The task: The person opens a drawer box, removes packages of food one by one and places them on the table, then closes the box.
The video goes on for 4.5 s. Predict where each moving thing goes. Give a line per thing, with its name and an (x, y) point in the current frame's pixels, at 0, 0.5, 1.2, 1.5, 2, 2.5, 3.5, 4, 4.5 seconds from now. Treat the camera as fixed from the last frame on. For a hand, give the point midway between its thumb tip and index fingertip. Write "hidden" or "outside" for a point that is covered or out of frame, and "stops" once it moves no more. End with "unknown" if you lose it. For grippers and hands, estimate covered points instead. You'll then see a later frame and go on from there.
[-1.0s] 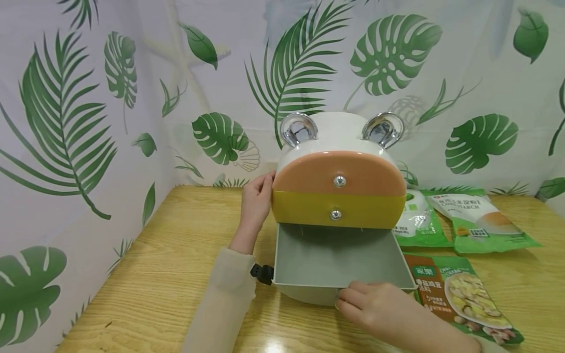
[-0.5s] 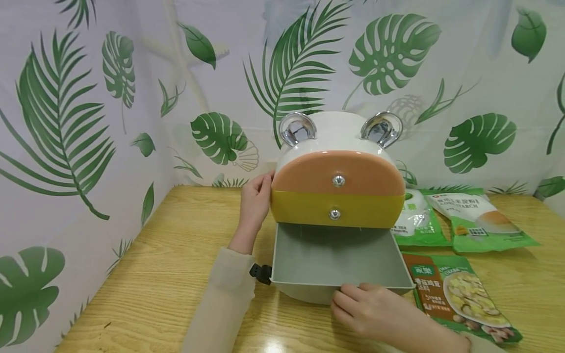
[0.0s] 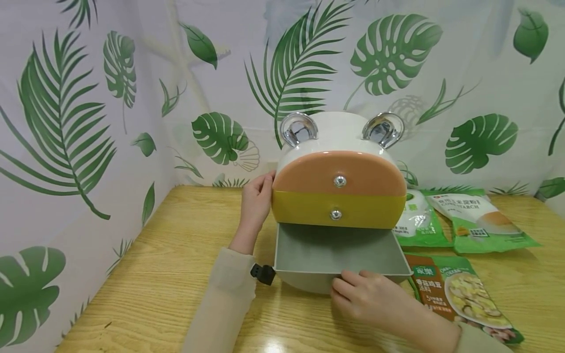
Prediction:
gray-green plastic drawer: (339, 258) (338, 253) (336, 248) (334, 246) (331, 243) (327, 241) (323, 238) (322, 236) hidden
right hand: (341, 283) (339, 274) (338, 265) (337, 262) (335, 255) (336, 251) (336, 243) (335, 242) unknown

